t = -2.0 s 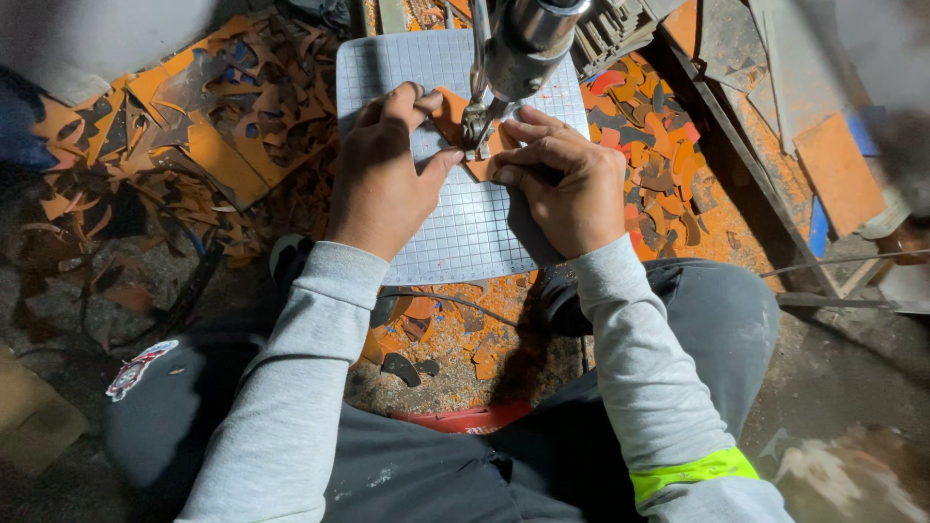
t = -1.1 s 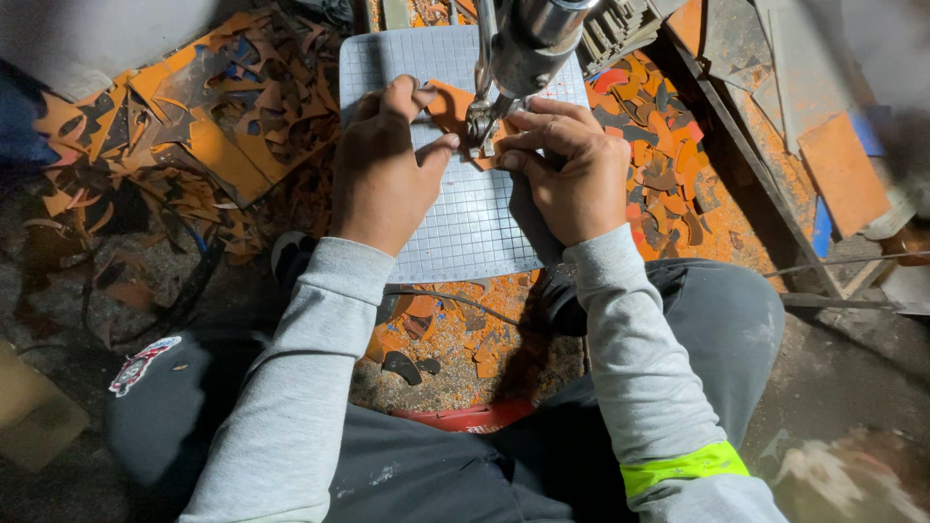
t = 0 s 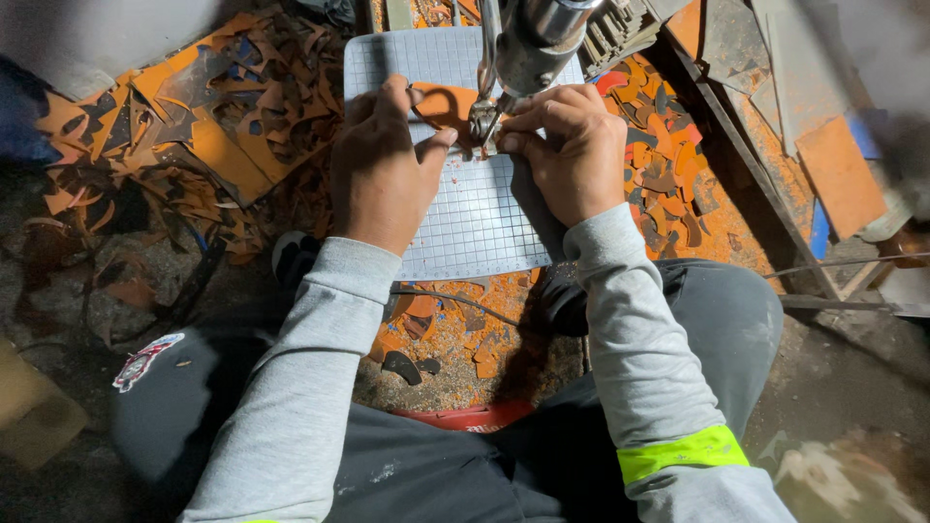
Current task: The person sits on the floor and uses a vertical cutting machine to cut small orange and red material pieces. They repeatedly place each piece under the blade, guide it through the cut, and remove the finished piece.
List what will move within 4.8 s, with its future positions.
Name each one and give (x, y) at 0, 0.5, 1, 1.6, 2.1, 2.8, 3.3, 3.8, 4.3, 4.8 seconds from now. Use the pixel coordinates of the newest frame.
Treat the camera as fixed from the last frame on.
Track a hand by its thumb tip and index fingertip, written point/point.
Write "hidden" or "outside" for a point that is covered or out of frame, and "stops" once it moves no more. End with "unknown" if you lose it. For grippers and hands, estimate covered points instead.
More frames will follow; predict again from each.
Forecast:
orange curved piece with notched edge: (458, 108) (456, 105) (457, 101) (464, 81) (593, 159) (605, 168) (658, 149) hidden hidden hidden
thin orange crescent offcut: hidden hidden hidden (435, 145) (438, 213) (475, 252) (394, 171) stops
left hand: (452, 132)/(405, 91) (449, 129)/(401, 85) (446, 129)/(398, 82) (414, 136)/(418, 97) (420, 222)/(416, 182) (451, 257)/(451, 223) (298, 158)/(305, 142) (324, 163)/(327, 152) (484, 420)/(472, 414) (390, 257)/(391, 221)
right hand: (508, 144)/(511, 121) (504, 140)/(512, 119) (506, 136)/(514, 118) (535, 110)/(531, 101) (605, 171)/(604, 172) (624, 176)/(620, 182) (672, 161)/(667, 167) (488, 266)/(483, 247) (397, 328)/(391, 311) (384, 354)/(372, 334)

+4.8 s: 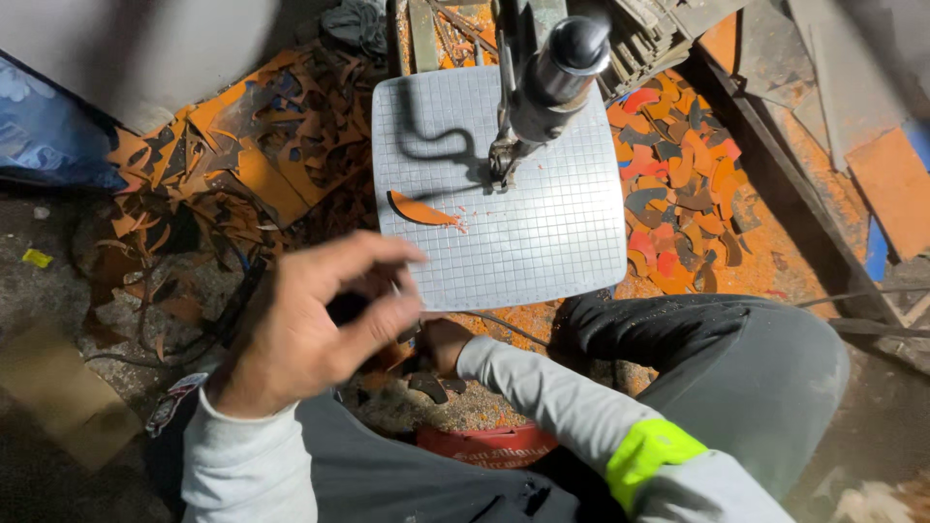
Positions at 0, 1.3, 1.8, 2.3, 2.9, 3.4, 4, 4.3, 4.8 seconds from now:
dark brown curved piece: hidden (523, 234) (507, 230) (506, 229) (508, 226) (507, 224) (513, 225) stops
left hand: (416, 305)/(418, 267) (505, 288)/(506, 245) (492, 278)/(490, 246) (490, 275)/(489, 245) (492, 273)/(490, 244) (493, 272)/(489, 243) (481, 267)/(495, 245) stops
right hand: (415, 372)/(404, 352) (523, 278)/(542, 234) (523, 263)/(540, 212) (523, 262)/(538, 211) (525, 260)/(537, 209) (528, 260)/(536, 205) (516, 272)/(539, 200) stops

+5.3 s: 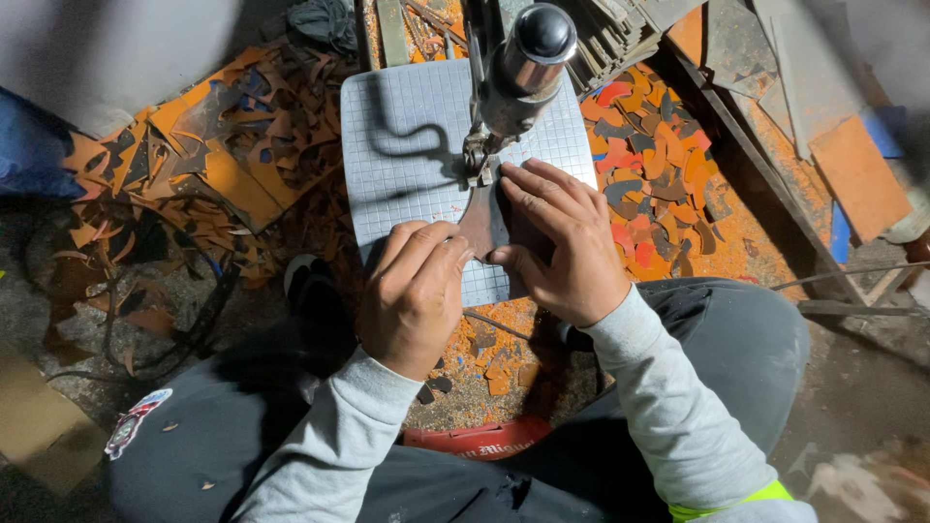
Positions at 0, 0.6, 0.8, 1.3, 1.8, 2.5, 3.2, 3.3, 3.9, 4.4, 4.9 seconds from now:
dark brown curved piece: (484, 215) (483, 210) (484, 208) (485, 204) (487, 200) (489, 195) (490, 185) (490, 184) (491, 177) (488, 172) (486, 165)
left hand: (462, 254)/(462, 237) (466, 251)/(467, 236) (468, 251)/(469, 237) (479, 246)/(473, 236) (483, 242)/(478, 233) (451, 215)/(456, 195) (442, 158)/(444, 145) stops
right hand: (492, 260)/(505, 179) (497, 258)/(505, 200) (492, 262)/(506, 205) (496, 253)/(501, 198) (502, 243)/(505, 196) (507, 235)/(506, 197) (512, 228)/(505, 191) (509, 230)/(505, 190) (514, 220)/(506, 183) (513, 216)/(500, 178) (516, 206)/(502, 168)

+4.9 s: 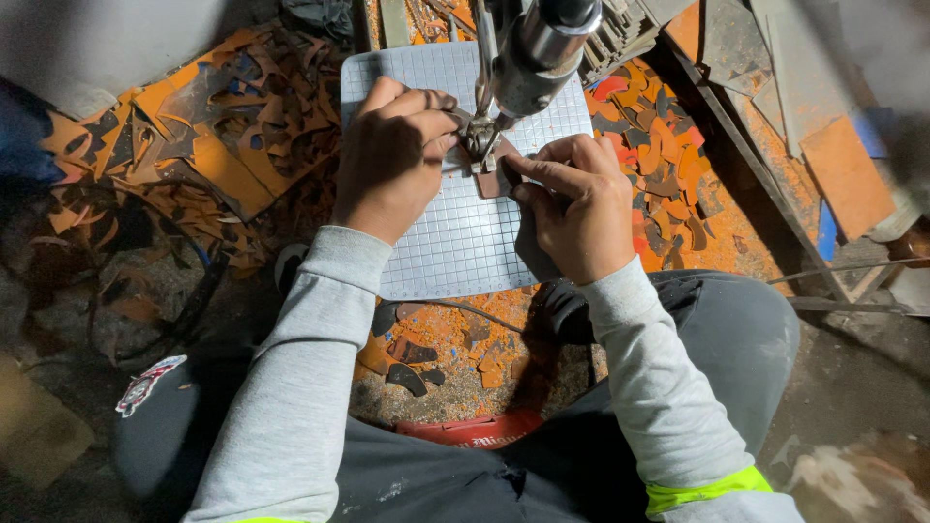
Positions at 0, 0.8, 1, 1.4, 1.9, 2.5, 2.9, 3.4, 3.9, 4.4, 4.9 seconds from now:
dark brown curved piece: (494, 153) (484, 142) (483, 140) (475, 132) (468, 125) (464, 120) (463, 116) (463, 114) (464, 116) (471, 120) (611, 163)
left hand: (448, 140)/(451, 129) (439, 130)/(448, 125) (439, 133)/(444, 128) (432, 137)/(439, 127) (433, 134)/(433, 127) (423, 128)/(426, 129) (422, 129)/(422, 127) (424, 128)/(419, 129) (417, 127)/(415, 129) (438, 141)/(459, 128) (335, 339)/(327, 324)
right hand: (523, 195)/(511, 155) (520, 181)/(507, 143) (520, 176)/(507, 141) (518, 171)/(508, 138) (519, 159)/(510, 131) (518, 149)/(511, 124) (519, 146)/(512, 118) (519, 140)/(516, 115) (515, 139)/(517, 116) (535, 142)/(520, 121) (625, 186)/(620, 173)

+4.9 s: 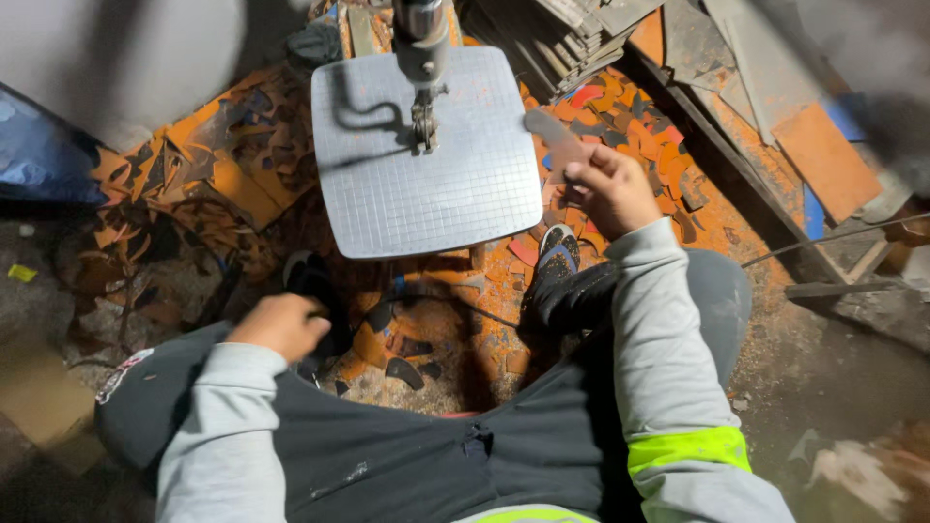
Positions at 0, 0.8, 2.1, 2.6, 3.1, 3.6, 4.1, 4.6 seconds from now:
reddish-orange curved piece: hidden hidden (385, 243) (435, 206) (424, 174) stops
left hand: (325, 323)/(320, 311) (408, 301)/(402, 300) (369, 242)/(373, 235) (394, 234)/(388, 196) (402, 217)/(397, 202) (403, 215)/(398, 201) (406, 215)/(400, 198) (395, 216)/(396, 199)
right hand: (575, 165)/(572, 154) (417, 335)/(412, 320) (414, 255)/(410, 205) (464, 207)/(456, 170) (440, 197)/(448, 151) stops

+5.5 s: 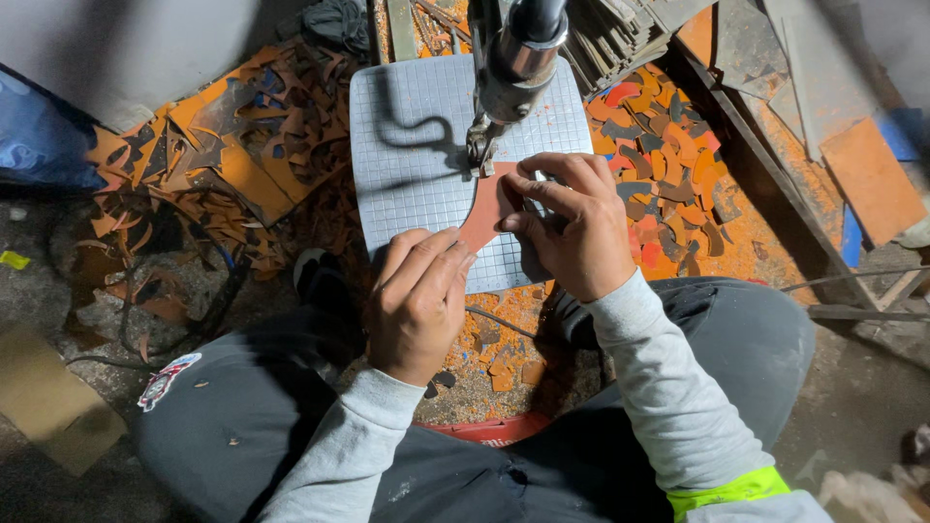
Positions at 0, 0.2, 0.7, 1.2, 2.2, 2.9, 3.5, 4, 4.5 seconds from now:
reddish-orange curved piece: (490, 205) (490, 204) (494, 200) (497, 198) (496, 191) (495, 189) (495, 186) stops
left hand: (463, 258)/(463, 242) (464, 258)/(465, 241) (471, 256)/(468, 241) (480, 258)/(473, 234) (501, 285)/(480, 238) (502, 280)/(482, 233) (504, 275)/(484, 225) unknown
right hand: (509, 223)/(512, 178) (512, 222)/(511, 176) (509, 217)/(526, 179) (495, 231)/(524, 184) (503, 221)/(518, 176) (501, 216)/(513, 166) (503, 212)/(508, 162) (505, 203)/(505, 154) (507, 200)/(505, 152)

